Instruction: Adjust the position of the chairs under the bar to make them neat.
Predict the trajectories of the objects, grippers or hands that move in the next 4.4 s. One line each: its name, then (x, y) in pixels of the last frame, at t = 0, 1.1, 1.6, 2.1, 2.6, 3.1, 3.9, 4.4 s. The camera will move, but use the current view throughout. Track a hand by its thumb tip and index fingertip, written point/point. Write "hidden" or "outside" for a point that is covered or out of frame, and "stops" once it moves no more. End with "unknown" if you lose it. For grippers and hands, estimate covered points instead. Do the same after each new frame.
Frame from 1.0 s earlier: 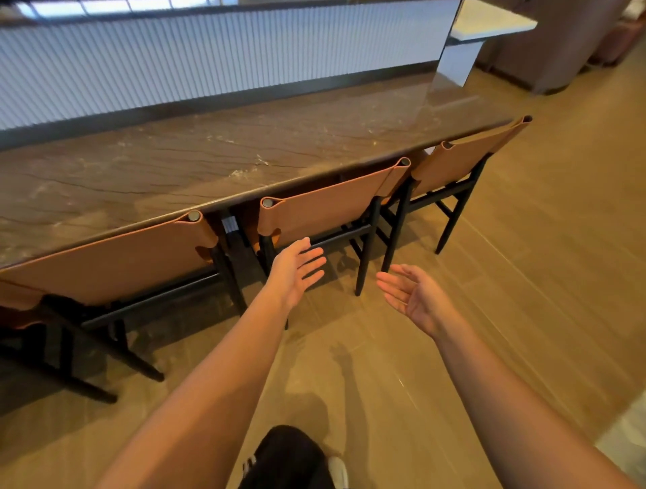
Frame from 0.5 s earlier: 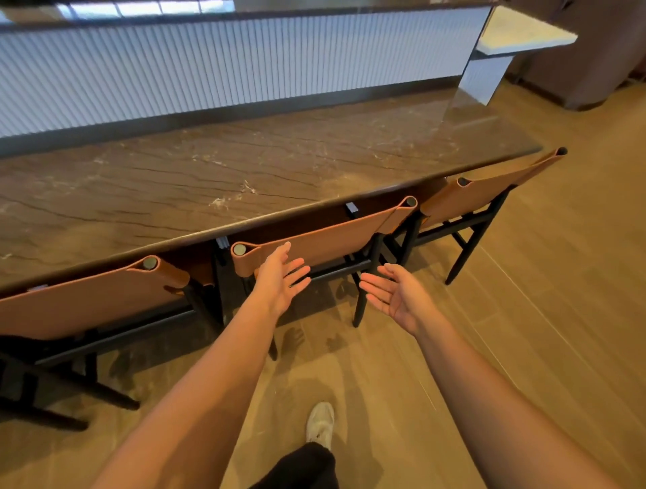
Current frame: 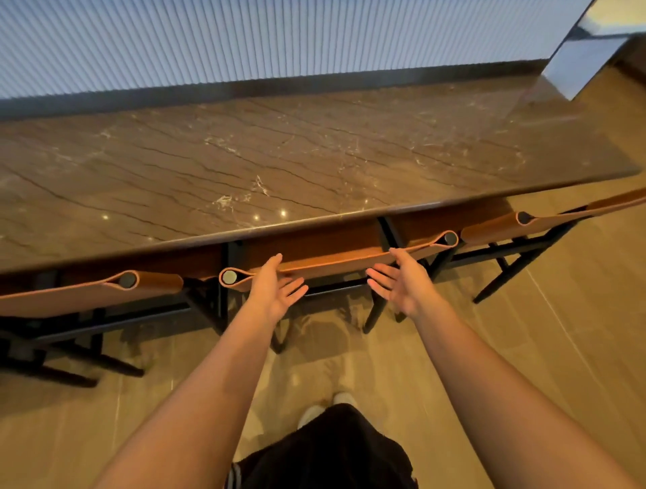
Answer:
tan leather chair with black frame: (338, 265) (342, 259) (349, 239) (351, 249) (351, 247) (346, 255) stops
left hand: (287, 257)/(285, 262) (292, 257)/(294, 257) (303, 237)/(300, 234) (302, 250)/(302, 244) (300, 249)/(303, 245) (330, 262)/(314, 261) (487, 323)/(471, 311) (617, 309)/(589, 306)
right hand: (385, 251)/(382, 255) (396, 252)/(403, 243) (401, 222)/(406, 217) (402, 233)/(406, 225) (400, 230)/(403, 227) (426, 255)/(412, 262) (600, 371)/(557, 356) outside

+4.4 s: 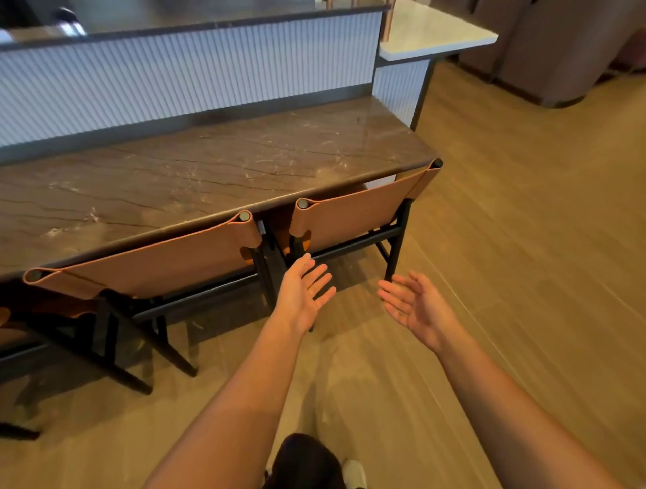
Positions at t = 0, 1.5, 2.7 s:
tan leather chair with black frame: (358, 215) (365, 206) (370, 199)
left hand: (313, 257)/(317, 262) (335, 203)/(335, 201) (342, 194)/(336, 195)
right hand: (407, 272)/(388, 276) (397, 188)/(394, 191) (402, 180)/(398, 179)

